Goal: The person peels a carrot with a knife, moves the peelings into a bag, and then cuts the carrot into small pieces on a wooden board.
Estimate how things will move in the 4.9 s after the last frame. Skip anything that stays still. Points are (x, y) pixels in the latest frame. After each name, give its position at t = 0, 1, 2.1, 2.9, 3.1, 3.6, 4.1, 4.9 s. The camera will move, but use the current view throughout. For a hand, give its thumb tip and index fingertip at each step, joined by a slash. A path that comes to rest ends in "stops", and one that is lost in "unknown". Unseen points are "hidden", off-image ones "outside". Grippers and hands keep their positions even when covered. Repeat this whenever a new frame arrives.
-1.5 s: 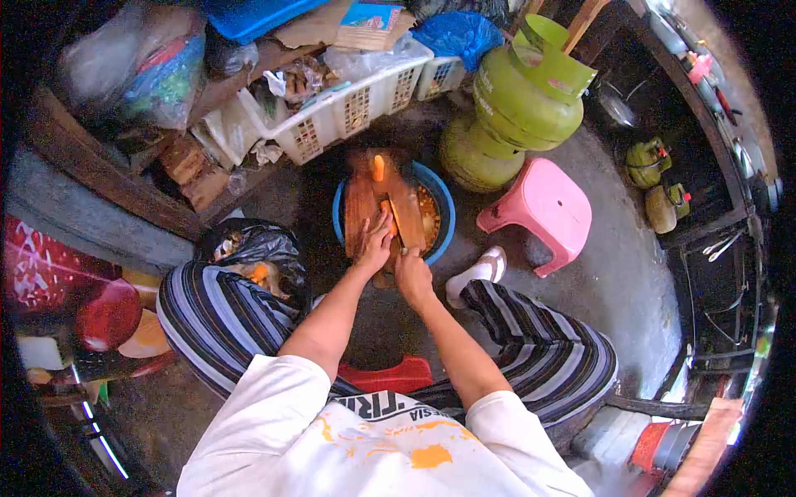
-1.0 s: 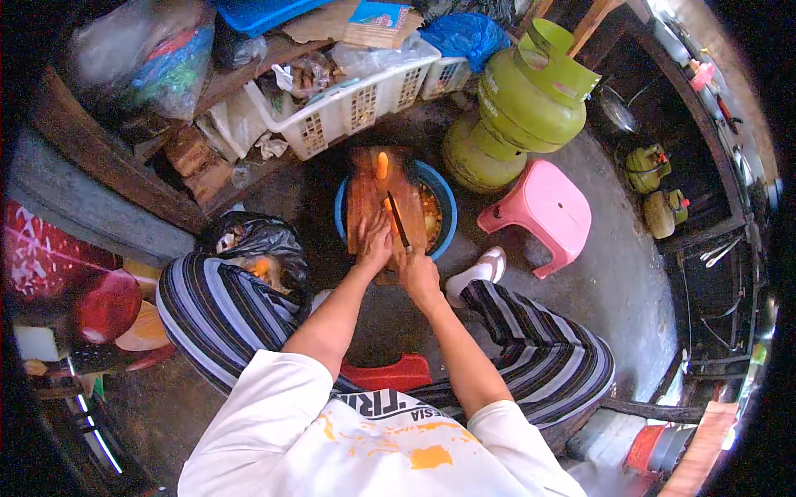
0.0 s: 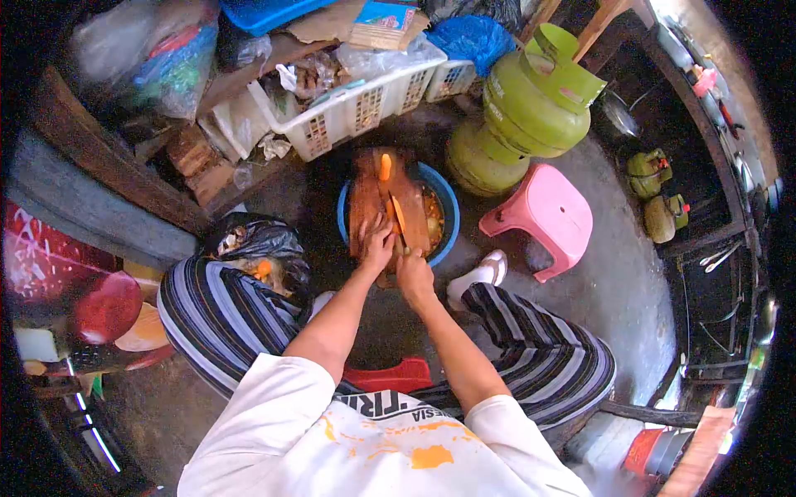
kitchen knife: (399, 224) (395, 222) (395, 222) (430, 228) (421, 231) (418, 224) (413, 221) (404, 219)
carrot piece: (393, 214) (392, 218) (393, 218) (399, 227) stops
right hand: (402, 258)/(412, 256) (397, 245)/(409, 243) (401, 248)/(409, 257) (439, 255)/(447, 256) (429, 258)/(437, 259) (424, 250)/(432, 258) (417, 246)/(425, 253) (411, 243)/(416, 253)

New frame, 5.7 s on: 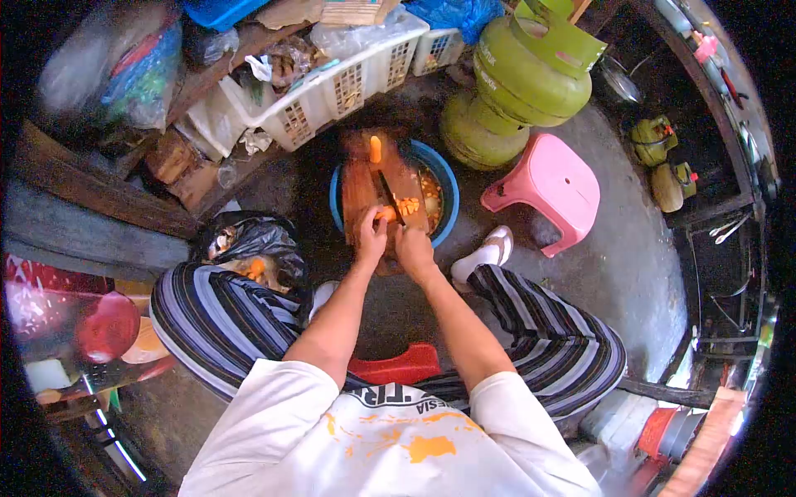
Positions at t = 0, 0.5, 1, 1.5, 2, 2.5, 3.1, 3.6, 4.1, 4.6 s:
left hand: (385, 217)/(383, 209) (383, 212)/(381, 207) (379, 217)/(380, 212) (380, 216)/(377, 208) (369, 221)/(369, 212) (385, 237)/(380, 227) (381, 216)/(381, 208) (377, 218)/(377, 213) stops
right hand: (399, 226)/(408, 232) (396, 225)/(404, 230) (400, 228)/(409, 233) (398, 231)/(407, 242) (395, 233)/(406, 237) (403, 239)/(411, 246) (402, 240)/(413, 244) (397, 237)/(407, 245) (398, 236)/(408, 245) (390, 237)/(400, 247)

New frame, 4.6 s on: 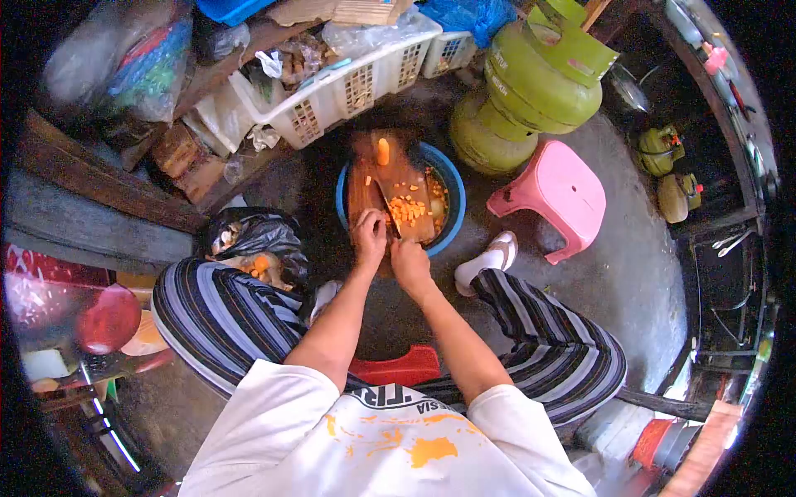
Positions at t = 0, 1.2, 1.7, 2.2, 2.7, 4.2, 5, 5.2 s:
kitchen knife: (388, 211) (385, 208) (384, 232) (414, 208) (400, 212) (435, 203) (441, 213) (450, 231)
carrot piece: (404, 210) (404, 210) (404, 210) (425, 197) (422, 195) hidden hidden hidden
carrot piece: (383, 152) (383, 152) (383, 152) (383, 152) (383, 152) (384, 191) stops
left hand: (382, 219)/(381, 217) (379, 221)/(380, 217) (364, 176)/(371, 168) (387, 206)/(387, 204) (387, 206)/(389, 203) (394, 197)/(383, 189) (387, 202)/(379, 194) (387, 200)/(379, 189)
right hand: (395, 239)/(405, 249) (392, 237)/(403, 236) (397, 258)/(408, 260) (422, 238)/(431, 240) (409, 236)/(416, 245) (439, 233)/(448, 211) (447, 230)/(449, 237) (464, 237)/(464, 252)

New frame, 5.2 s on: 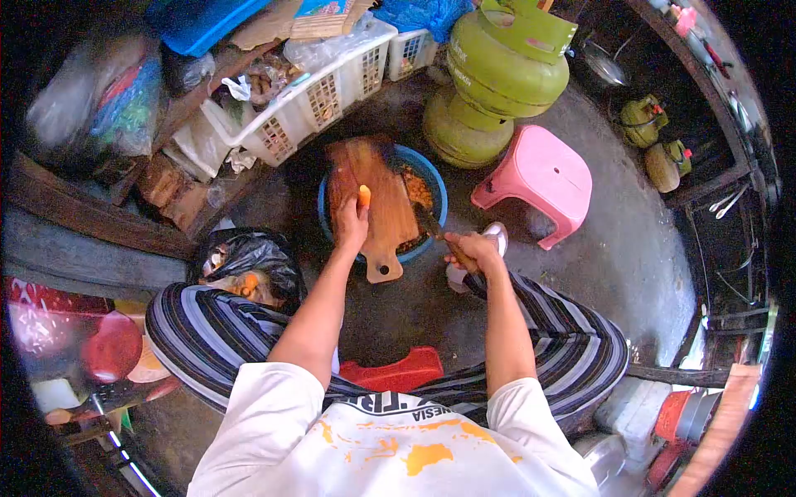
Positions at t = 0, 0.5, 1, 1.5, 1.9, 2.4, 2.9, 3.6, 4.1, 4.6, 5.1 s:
kitchen knife: (433, 229) (407, 219) (377, 207) (371, 194) (369, 188) (364, 191) (361, 187) (363, 188) (364, 201) (364, 209) (402, 214)
carrot piece: (363, 198) (362, 197) (362, 197) (361, 199) (360, 197) (358, 199) (359, 199) (360, 198) (359, 190) (355, 183) (348, 191)
left hand: (368, 206)/(358, 196) (355, 192)/(355, 181) (361, 186)/(363, 185) (361, 186)/(357, 189) (357, 185)/(353, 186) (356, 185)/(349, 185) (358, 184)/(351, 184) (359, 186)/(353, 188) (364, 189)/(362, 181) (362, 188)/(355, 182) (355, 172)/(341, 170)
right hand: (448, 233)/(450, 248) (476, 231)/(490, 236) (388, 239)/(402, 238) (385, 229)/(396, 223) (381, 222)/(392, 216) (375, 228)/(388, 229) (370, 220)/(384, 222) (375, 218)/(381, 214) (374, 221)/(380, 216) (370, 228)/(379, 227) (411, 244)/(422, 247)

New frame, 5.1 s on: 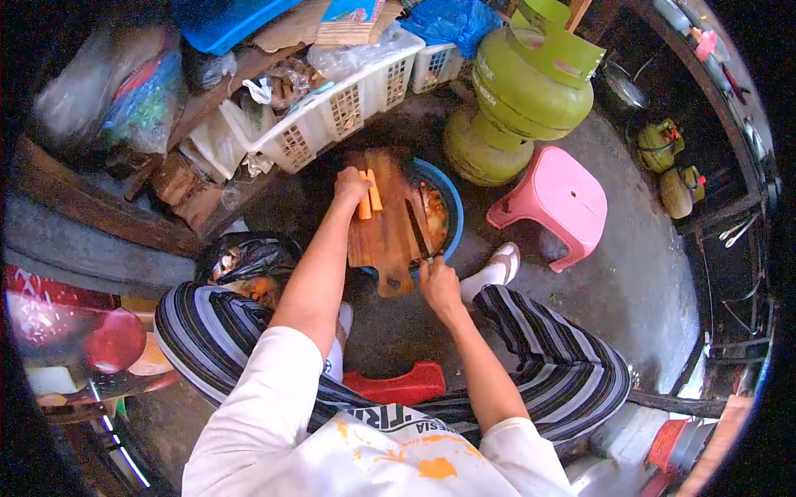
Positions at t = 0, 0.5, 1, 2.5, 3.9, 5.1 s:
kitchen knife: (418, 231) (423, 230) (417, 231) (412, 226) (427, 224) (406, 218)
carrot piece: (364, 203) (408, 226) (407, 228) (403, 229) (400, 236) (392, 236)
left hand: (373, 183)/(359, 181) (409, 243)/(410, 213) (406, 240)/(410, 214) (402, 240)/(409, 221) (382, 247)/(386, 233) (374, 243)/(374, 238)
right hand: (425, 262)/(435, 265) (426, 261)/(435, 266) (419, 261)/(429, 266) (412, 257)/(424, 261) (436, 255)/(447, 257) (417, 249)/(429, 249)

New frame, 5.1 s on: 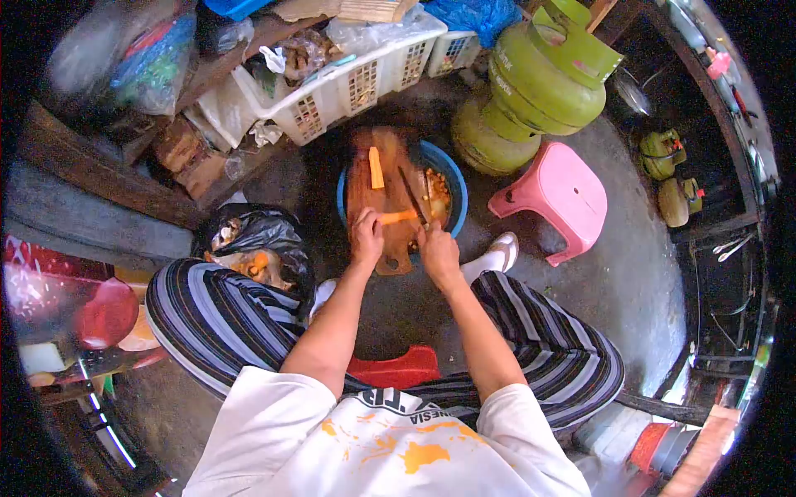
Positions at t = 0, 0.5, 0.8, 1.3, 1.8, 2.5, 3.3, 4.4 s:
left hand: (378, 222)/(378, 216) (379, 222)/(380, 217) (379, 222)/(380, 216) (379, 220)/(380, 213) (393, 218)/(394, 212) (393, 215)/(394, 211) (391, 215)/(390, 205) (384, 205)/(386, 200)
right hand: (422, 231)/(434, 231) (416, 231)/(427, 232) (416, 235)/(429, 238) (418, 229)/(428, 234) (424, 226)/(434, 231) (414, 224)/(427, 223) (405, 237)/(416, 241) (411, 237)/(419, 240)

